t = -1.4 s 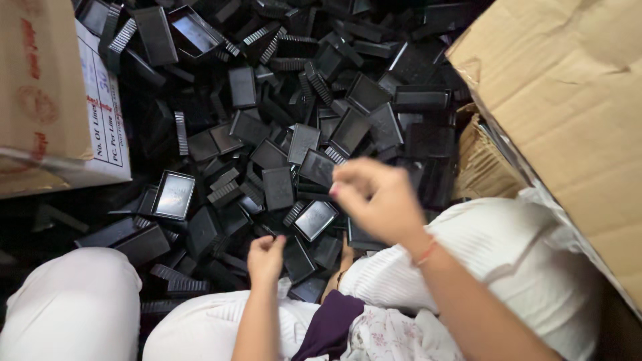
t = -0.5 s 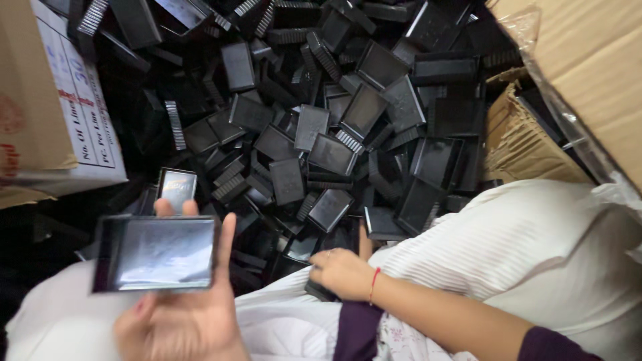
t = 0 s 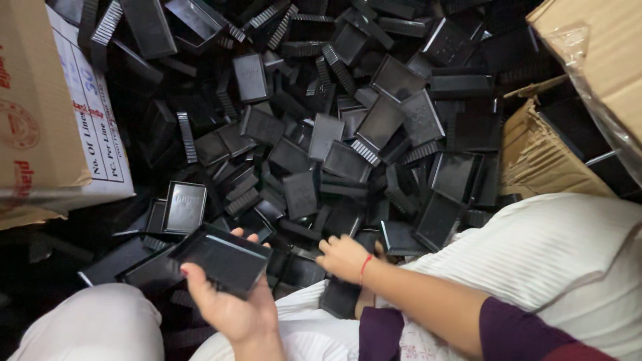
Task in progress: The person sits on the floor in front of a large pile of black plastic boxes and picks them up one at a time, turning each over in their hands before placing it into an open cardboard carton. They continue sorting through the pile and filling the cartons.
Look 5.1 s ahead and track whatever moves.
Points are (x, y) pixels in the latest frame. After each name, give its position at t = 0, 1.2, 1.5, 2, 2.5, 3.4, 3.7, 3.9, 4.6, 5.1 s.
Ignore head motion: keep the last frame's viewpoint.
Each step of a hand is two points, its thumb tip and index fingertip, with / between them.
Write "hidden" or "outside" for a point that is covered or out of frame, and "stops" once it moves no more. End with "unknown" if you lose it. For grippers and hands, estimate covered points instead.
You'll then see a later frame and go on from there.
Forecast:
black plastic box half: (223, 259) (418, 276) (408, 251) (390, 246) (375, 234) (478, 352) hidden hidden hidden hidden
black plastic box lid: hidden (365, 235) (361, 239) (378, 241) (369, 240) (346, 226) hidden hidden hidden hidden
left hand: (183, 272)/(215, 236) (350, 271)/(330, 214) (351, 284)/(330, 219) (362, 291)/(346, 221) (374, 272)/(346, 218) (251, 239)/(292, 233) (221, 236)/(236, 238) (249, 237)/(247, 241) (314, 294)/(294, 255) (313, 276)/(302, 256)
right hand: (328, 264)/(327, 260) (372, 263)/(363, 218) (368, 279)/(366, 219) (380, 268)/(381, 221) (386, 268)/(370, 236) (376, 253)/(378, 227) unknown

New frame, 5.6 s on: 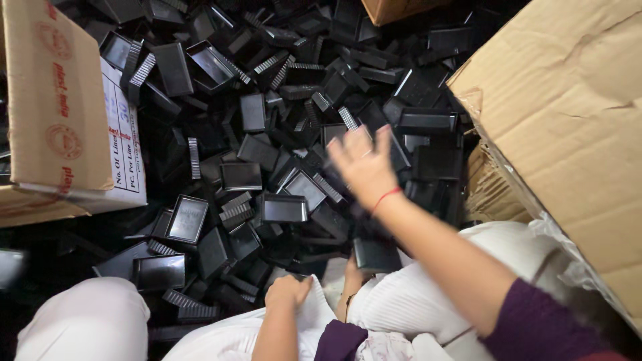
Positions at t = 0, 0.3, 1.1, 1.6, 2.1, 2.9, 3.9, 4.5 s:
black plastic box half: hidden hidden (292, 263) (242, 272) (246, 274) (232, 278) (254, 264) (260, 265)
left hand: (310, 279)/(293, 283) (305, 266)/(292, 275) (279, 253)/(277, 232) (212, 272)/(222, 243) (220, 270)/(224, 248) (205, 276)/(213, 253) (233, 256)/(233, 243) (247, 253)/(246, 247)
right hand: (348, 166)/(338, 144) (382, 171)/(387, 131) (311, 270)/(299, 253) (319, 299)/(298, 286) (315, 290)/(302, 283) (316, 237)/(305, 229) (325, 300)/(328, 280) (325, 266)/(322, 258)

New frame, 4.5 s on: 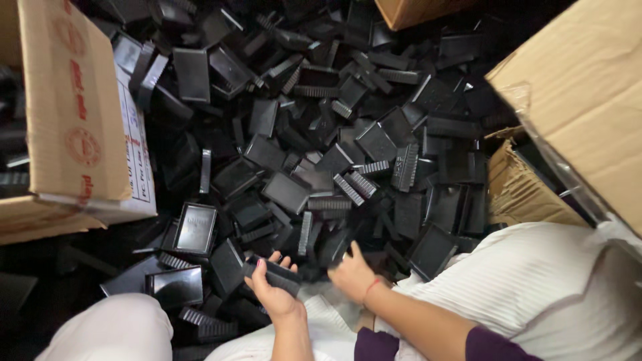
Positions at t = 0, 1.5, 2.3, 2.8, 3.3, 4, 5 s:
black plastic box half: (273, 276) (335, 278) (336, 285) (320, 288) hidden hidden hidden
black plastic box lid: hidden (349, 260) (341, 273) (322, 275) hidden hidden hidden
black plastic box half: hidden hidden hidden hidden (312, 277) (317, 278) (285, 277)
left hand: (260, 264)/(256, 258) (344, 285)/(324, 242) (333, 279)/(321, 253) (266, 265)/(297, 267) (275, 258)/(278, 261) (327, 299)/(299, 258) (265, 271)/(273, 253)
right hand: (336, 275)/(333, 266) (364, 288)/(345, 260) (356, 314)/(345, 269) (351, 300)/(353, 284) unknown

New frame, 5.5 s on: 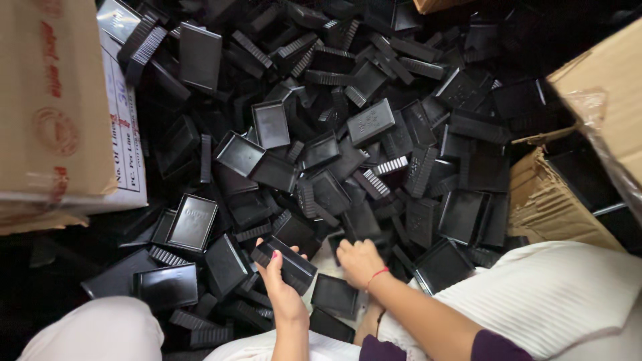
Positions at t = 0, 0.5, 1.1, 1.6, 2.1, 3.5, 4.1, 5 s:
black plastic box half: (285, 265) (294, 263) (350, 290) (359, 290) (359, 288) (354, 298) (335, 306) hidden
black plastic box lid: hidden hidden (371, 280) (377, 265) (366, 269) (359, 285) (333, 290) hidden
left hand: (274, 255)/(265, 238) (275, 248)/(282, 241) (337, 284)/(327, 244) (352, 295)/(334, 246) (359, 295)/(335, 247) (345, 296)/(330, 253) (272, 263)/(304, 271) (249, 269)/(275, 264)
right hand: (344, 263)/(344, 258) (386, 157)/(396, 146) (363, 305)/(360, 256) (386, 283)/(368, 249) (381, 293)/(361, 260) (366, 331)/(357, 274) (352, 329)/(362, 300) (334, 320)/(333, 298)

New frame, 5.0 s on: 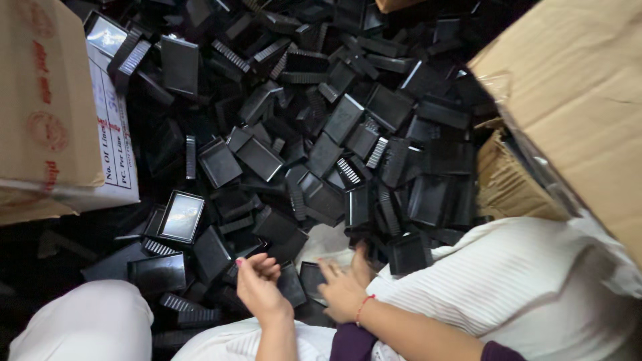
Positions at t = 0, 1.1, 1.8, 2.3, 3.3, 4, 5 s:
black plastic box half: (290, 285) (267, 270) (340, 270) (334, 270) (338, 272) (337, 273) (317, 300)
black plastic box lid: hidden hidden (353, 252) (343, 257) (342, 258) (344, 261) (319, 289)
left hand: (239, 261)/(264, 256) (235, 271)/(259, 248) (328, 256)/(327, 226) (334, 276)/(319, 235) (339, 274)/(317, 235) (338, 278)/(318, 239) (273, 260)/(298, 275)
right hand: (326, 310)/(324, 289) (315, 267)/(311, 260) (360, 257)/(354, 224) (351, 280)/(338, 245) (355, 271)/(336, 248) (360, 268)/(341, 243) (332, 320)/(334, 303)

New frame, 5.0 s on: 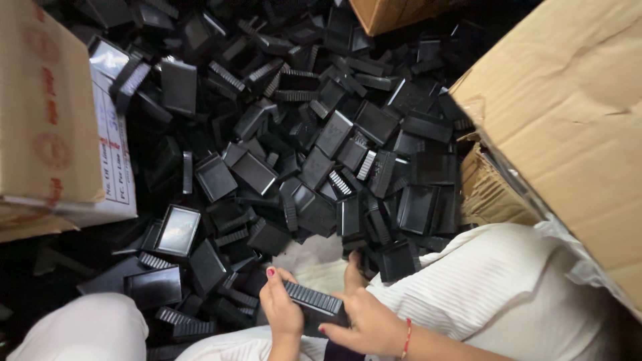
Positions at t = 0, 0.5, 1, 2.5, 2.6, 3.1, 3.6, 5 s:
black plastic box half: hidden hidden (279, 299) (289, 275) (291, 275) (298, 283) (301, 275) (291, 274)
left hand: (268, 272)/(292, 286) (270, 260)/(283, 263) (317, 307)/(315, 289) (283, 280)/(277, 270) (286, 279)/(280, 269) (295, 287)/(287, 272) (298, 281)/(292, 270) (287, 280)/(281, 278)
right hand: (326, 329)/(328, 312) outside (339, 314)/(330, 285) (363, 287)/(369, 288) (374, 287)/(382, 289) (404, 280)/(413, 280) (404, 252)/(408, 247) (352, 267)/(350, 260)

